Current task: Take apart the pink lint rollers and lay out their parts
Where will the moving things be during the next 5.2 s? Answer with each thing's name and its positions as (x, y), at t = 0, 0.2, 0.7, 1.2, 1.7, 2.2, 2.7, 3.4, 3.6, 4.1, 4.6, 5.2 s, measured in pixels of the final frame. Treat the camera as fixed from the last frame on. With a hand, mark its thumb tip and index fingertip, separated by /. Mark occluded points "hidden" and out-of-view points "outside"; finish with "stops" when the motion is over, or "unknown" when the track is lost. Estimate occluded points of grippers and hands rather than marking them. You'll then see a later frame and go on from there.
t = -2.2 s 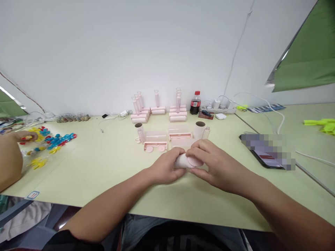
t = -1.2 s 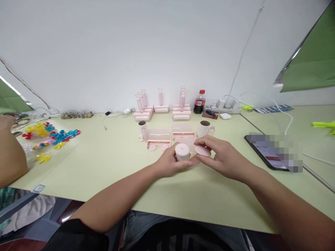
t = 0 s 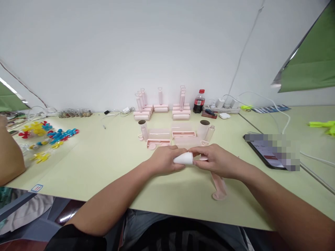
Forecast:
white lint roll: (183, 159) (184, 159) (179, 149) (174, 143) (178, 143) (181, 143) (179, 140) (176, 140) (181, 146) (216, 156) (211, 142) (208, 139)
pink roller frame: (217, 182) (217, 182) (233, 182) (224, 186) (212, 184) (213, 180) (208, 173) (232, 184) (233, 180) (259, 182) (235, 165) (227, 160)
round pink end cap: (193, 158) (195, 158) (203, 156) (185, 150) stops
round pink end cap: hidden hidden hidden hidden hidden (195, 151) (195, 145) (194, 160) (195, 156) stops
left hand: (243, 166)/(247, 154) (244, 167)/(249, 154) (245, 157)/(239, 147) (241, 147)/(235, 141) (238, 140)/(236, 142) (240, 142)/(242, 143) (236, 135)/(242, 139) (233, 134)/(237, 139) (241, 140)/(240, 143) (269, 179)/(262, 164) (267, 192)/(261, 168) (266, 188)/(261, 168)
right hand: (256, 161)/(247, 160) (258, 161)/(247, 158) (263, 157)/(259, 152) (254, 162)/(256, 164) (245, 158)/(242, 156) (251, 154)/(246, 150) (256, 150)/(252, 149) (257, 160)/(253, 164) (261, 153)/(256, 154) (273, 153)/(274, 149) (269, 141)/(274, 137) (267, 136)/(271, 130)

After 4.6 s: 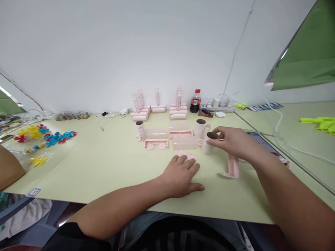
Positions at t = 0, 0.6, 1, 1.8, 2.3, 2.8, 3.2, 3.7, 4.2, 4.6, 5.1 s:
white lint roll: (209, 142) (206, 140) (205, 136) (202, 127) (201, 124) (202, 125) (205, 130) stops
pink roller frame: (233, 164) (225, 160) (234, 159) (214, 153) (212, 146) (214, 149) (221, 159) (219, 174) (213, 172) (190, 162) (164, 139)
clear roller handle: hidden hidden hidden hidden hidden hidden hidden hidden (228, 171) (228, 171) (211, 150)
white lint roll: (199, 128) (199, 128) (199, 128) (202, 116) (201, 113) (196, 121) stops
left hand: (264, 189)/(258, 166) (263, 185)/(258, 166) (251, 136)/(258, 123) (252, 129)/(263, 118) (252, 124)/(261, 115) (246, 119)/(255, 105) (249, 167)/(253, 164) (245, 157)/(247, 157) (251, 150)/(249, 153) (259, 157)/(254, 157) (228, 136)/(234, 136)
right hand: (266, 140)/(270, 136) (263, 135)/(268, 129) (272, 142)/(270, 135) (255, 140)/(258, 136) (254, 136)/(257, 134) (254, 134)/(262, 138) (259, 141)/(268, 146) (256, 151)/(254, 148) (252, 144)/(260, 150) (250, 139)/(247, 138) (267, 157)/(279, 160)

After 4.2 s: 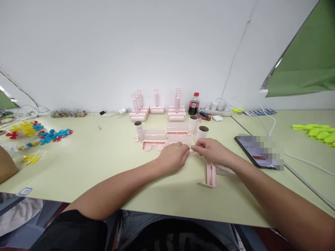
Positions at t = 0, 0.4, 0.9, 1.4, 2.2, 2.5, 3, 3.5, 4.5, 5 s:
pink roller frame: (210, 173) (188, 163) (161, 139) (176, 135) (184, 151) (188, 152) (184, 147) (184, 152) stops
clear roller handle: (225, 172) (225, 172) (209, 151) (178, 171) (175, 184) (175, 176) (175, 171) (176, 173) (187, 155) (228, 134)
pink heart-shaped handle cap: hidden hidden (202, 149) (172, 170) (168, 183) (169, 175) (169, 169) (171, 171) (177, 164) (168, 152)
left hand: (248, 152)/(247, 155) (256, 160)/(251, 159) (226, 138)/(232, 138) (228, 140)/(229, 142) (235, 154)/(234, 154) (240, 154)/(237, 154) (231, 152)/(231, 153) (211, 140)/(213, 139) (241, 164)/(235, 171) (224, 143)/(230, 158)
right hand: (250, 146)/(257, 152) (248, 141)/(244, 140) (264, 159)/(275, 163) (236, 171)/(237, 168) (234, 188)/(236, 179) (234, 182)/(237, 175) (234, 174)/(235, 168) (235, 175)/(236, 170) (244, 145)/(243, 153) (276, 127)/(273, 135)

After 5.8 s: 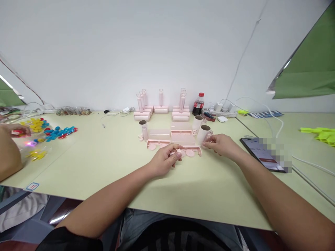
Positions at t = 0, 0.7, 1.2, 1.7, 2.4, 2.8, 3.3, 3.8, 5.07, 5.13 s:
pink heart-shaped handle cap: (177, 152) (180, 154) (189, 137) (191, 136) stops
white lint roll: (161, 111) (161, 111) (161, 111) (161, 111) (161, 111) (174, 107) (173, 99) (185, 149) (195, 149) (195, 150)
pink roller frame: (161, 107) (161, 107) (161, 107) (161, 107) (161, 107) (174, 104) (173, 96) (191, 137) (202, 142) (202, 143)
clear roller handle with heart cap: (161, 98) (161, 98) (161, 98) (161, 98) (161, 98) (173, 96) (174, 83) (224, 124) (233, 132) (232, 131)
clear pink roller cover: hidden hidden hidden hidden (168, 111) (170, 110) (168, 107) (183, 152) (160, 155) (160, 155)
left hand: (241, 152)/(242, 151) (245, 156)/(241, 152) (237, 160)/(238, 153) (233, 156)/(236, 154) (217, 95)/(219, 88) (219, 94)/(218, 92) (226, 81)/(226, 85) (253, 97)/(246, 83) (219, 159)/(220, 143) (221, 160)/(220, 141)
right hand: (262, 145)/(265, 147) (243, 158)/(237, 153) (247, 136)/(246, 133) (257, 148)/(258, 151) (252, 168)/(246, 166) (252, 168)/(245, 164) (257, 143)/(254, 137) (252, 136)/(251, 134) (261, 136)/(261, 136) (260, 137)/(260, 138)

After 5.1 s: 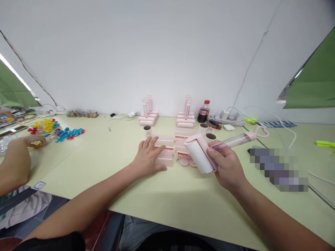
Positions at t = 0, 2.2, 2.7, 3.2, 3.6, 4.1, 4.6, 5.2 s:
white lint roll: (199, 157) (161, 164) (162, 161) (176, 197) (202, 187) (202, 182) stops
pink roller frame: (206, 150) (160, 156) (160, 154) (171, 186) (199, 176) (199, 172) stops
clear roller handle with heart cap: (237, 140) (164, 137) (165, 136) (183, 165) (212, 155) (211, 150) (214, 151) (212, 149)
clear pink roller cover: (164, 158) (156, 145) (157, 144) (163, 143) (162, 145) (163, 144) (162, 145) (165, 144)
left hand: (224, 167)/(223, 147) (216, 152)/(215, 136) (215, 151)/(215, 136) (216, 154)/(214, 137) (217, 155)/(216, 137) (218, 155)/(215, 137) (214, 155)/(213, 139) (221, 150)/(220, 138)
right hand: (265, 146)/(265, 147) (213, 153)/(213, 154) (214, 153)/(213, 152) (236, 185)/(234, 185) (260, 173)/(257, 176) (258, 169)/(257, 171) (261, 173)/(259, 175) (260, 172)/(259, 175)

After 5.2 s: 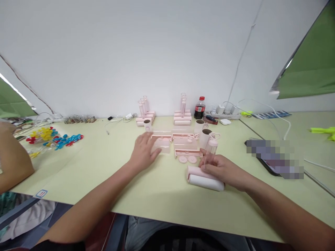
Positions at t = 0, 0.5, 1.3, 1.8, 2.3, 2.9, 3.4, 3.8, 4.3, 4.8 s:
white lint roll: (206, 183) (204, 182) (166, 154) (190, 178) (192, 181) (182, 152) (191, 156) (206, 144) (196, 148) (191, 156)
pink roller frame: (202, 172) (201, 171) (175, 152) (201, 176) (209, 184) (210, 178) (219, 184) (222, 174) (218, 178) (217, 183)
clear roller handle with heart cap: (211, 149) (209, 148) (213, 164) hidden hidden hidden hidden hidden hidden hidden
round pink end cap: hidden hidden hidden hidden (196, 185) (193, 169) (193, 169) (194, 171) (167, 166) (164, 165)
round pink end cap: hidden hidden hidden hidden hidden (168, 146) (173, 151) (167, 159) (159, 167) (156, 164)
left hand: (220, 150)/(219, 137) (243, 147)/(244, 146) (235, 147)/(233, 137) (260, 186)/(258, 170) (255, 190)/(256, 182) (240, 152)/(227, 140) (239, 147)/(231, 147) (256, 177)/(252, 176) (226, 170)/(227, 172) (218, 157)/(216, 155)
right hand: (259, 167)/(259, 170) (260, 169)/(258, 172) (259, 150)/(251, 146) (261, 181)/(254, 176) (273, 186)/(265, 184) (268, 160)/(257, 159) (257, 160)/(253, 149) (272, 146)/(269, 141) (263, 152)/(261, 146) (258, 156)/(258, 148)

